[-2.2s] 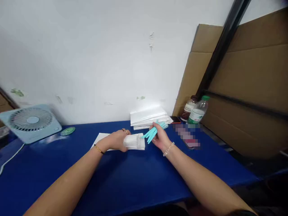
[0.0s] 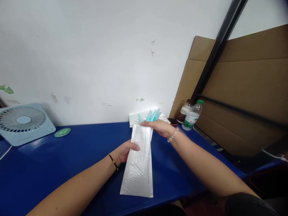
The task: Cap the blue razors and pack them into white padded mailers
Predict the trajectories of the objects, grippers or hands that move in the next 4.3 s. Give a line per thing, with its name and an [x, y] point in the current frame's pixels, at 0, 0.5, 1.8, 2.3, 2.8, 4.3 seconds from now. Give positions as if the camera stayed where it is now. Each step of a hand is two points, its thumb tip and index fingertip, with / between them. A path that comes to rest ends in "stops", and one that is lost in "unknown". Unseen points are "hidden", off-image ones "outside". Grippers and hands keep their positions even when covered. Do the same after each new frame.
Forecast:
white padded mailer: [139, 161] [134, 158] [122, 163] [132, 131] hidden [109, 127]
bunch of blue razors: [151, 118] [145, 119] hidden hidden hidden hidden
white padded mailer: [137, 116] [137, 116] [137, 116] [137, 116] [146, 117] [127, 139]
left hand: [139, 151]/[146, 143] [136, 148]/[146, 139] [135, 148]/[148, 145] [120, 126]/[123, 125] unknown
right hand: [142, 123]/[140, 123] [143, 106]/[139, 112] [153, 132]/[148, 125] [150, 125]/[149, 128] [154, 125]/[150, 120] [153, 155]/[145, 130]

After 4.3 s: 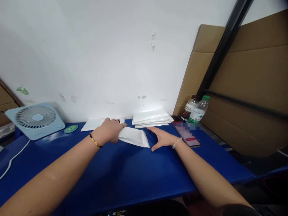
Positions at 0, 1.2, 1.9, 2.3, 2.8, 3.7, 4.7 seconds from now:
white padded mailer: [126, 135] [85, 126] [106, 134] stops
blue razor: hidden hidden hidden [139, 148] [146, 134] [142, 136] [142, 136]
left hand: [115, 138]/[126, 128] [61, 134]/[75, 116] [120, 147]/[121, 144] [130, 151]/[129, 151] [145, 135]/[144, 136] [138, 147]/[137, 148] [144, 148]/[141, 147]
right hand: [153, 152]/[146, 127] [140, 149]/[133, 141] [149, 141]/[145, 138] [148, 145]/[147, 144] [154, 134]/[153, 136] [146, 145]/[147, 144] [148, 145]/[150, 145]

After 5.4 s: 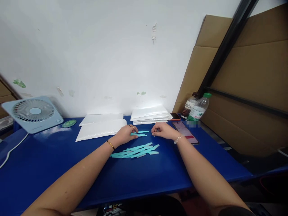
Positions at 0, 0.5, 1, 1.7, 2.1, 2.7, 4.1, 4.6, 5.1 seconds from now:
left hand: [138, 137]/[137, 133] [142, 140]/[138, 141] [137, 138]/[137, 132] [137, 136]/[135, 136] [138, 137]/[139, 134] [137, 137]/[138, 133] [132, 145]/[132, 146] [137, 138]/[136, 140] [138, 143]/[136, 141]
right hand: [153, 135]/[153, 134] [149, 139]/[150, 138] [157, 150]/[155, 144] [155, 135]/[156, 133] [148, 149]/[148, 146] [153, 137]/[154, 134] [143, 142]/[143, 142] [146, 140]/[146, 140] [145, 155]/[145, 148]

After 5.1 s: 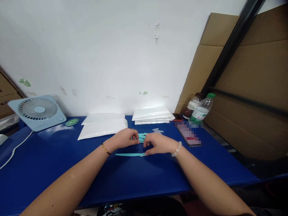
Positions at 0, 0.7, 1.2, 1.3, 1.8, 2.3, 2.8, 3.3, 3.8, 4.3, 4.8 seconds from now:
blue razor: [132, 155] [132, 134] [132, 131] [132, 133] [134, 136] [133, 152] stops
blue razor: hidden hidden hidden hidden hidden hidden [131, 134] [131, 130] [131, 130] [133, 140] [135, 147]
clear razor cap: [144, 154] [155, 125] [148, 127] [146, 126] [141, 135] [143, 151] stops
clear razor cap: hidden hidden hidden hidden hidden [150, 135] [150, 128] [148, 126] [148, 125] [147, 135] [146, 146]
left hand: [140, 143]/[137, 141] [135, 132]/[134, 135] [135, 132]/[134, 136] [135, 133]/[133, 137] [137, 137]/[134, 142] [135, 139]/[137, 135] [130, 134]/[130, 135] [130, 130]/[129, 132] [130, 131]/[129, 133] [134, 142]/[133, 143] [131, 140]/[130, 141]
right hand: [146, 155]/[146, 148] [156, 126]/[155, 127] [150, 125]/[150, 127] [150, 124]/[149, 125] [143, 134]/[142, 133] [156, 142]/[153, 141] [151, 127]/[152, 125] [150, 126]/[153, 126] [151, 125]/[154, 125] [148, 132]/[149, 133] [150, 135]/[151, 135]

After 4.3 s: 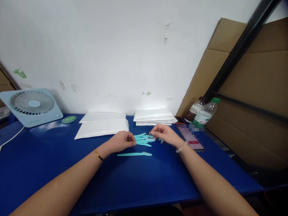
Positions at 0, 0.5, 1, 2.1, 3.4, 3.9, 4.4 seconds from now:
blue razor: [136, 142] [136, 149] [136, 149] [136, 149] [136, 149] hidden hidden
blue razor: hidden [134, 142] [134, 141] [135, 144] [139, 150] stops
blue razor: hidden hidden hidden hidden [136, 139] [139, 148] [139, 148]
clear razor cap: [151, 137] [149, 148] [149, 148] [149, 148] [149, 148] hidden hidden
clear razor cap: hidden hidden hidden [163, 140] [155, 138] [152, 147] hidden
left hand: [137, 144]/[135, 145] [133, 142]/[131, 142] [132, 141]/[131, 143] [133, 140]/[133, 140] [135, 139]/[132, 140] [136, 142]/[134, 142] [132, 137]/[131, 139]
right hand: [151, 134]/[153, 135] [153, 137]/[154, 137] [152, 139]/[154, 139] [165, 139]/[163, 138] [161, 141]/[159, 140] [160, 141]/[158, 142] [161, 138]/[159, 138]

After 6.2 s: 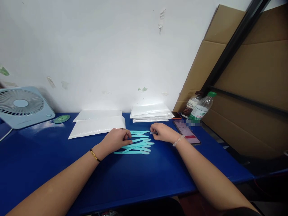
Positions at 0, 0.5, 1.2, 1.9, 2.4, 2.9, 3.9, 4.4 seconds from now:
blue razor: hidden [132, 137] [134, 139] [135, 144] stops
clear razor cap: [152, 133] [150, 128] [145, 135] [148, 142] stops
clear razor cap: hidden hidden hidden [153, 131] [149, 132] [147, 135] stops
clear razor cap: hidden hidden hidden hidden hidden hidden [155, 125] [149, 123]
left hand: [133, 142]/[129, 140] [131, 139]/[128, 141] [134, 140]/[130, 142] [128, 137]/[125, 140] [127, 135]/[125, 136] [130, 136]/[127, 138] [129, 130]/[127, 134] [130, 129]/[128, 134]
right hand: [156, 135]/[153, 134] [152, 129]/[153, 127] [147, 135]/[148, 133] [154, 131]/[155, 131] [149, 133]/[150, 133] [147, 136]/[148, 136] [155, 125]/[156, 125] [151, 122]/[154, 122]

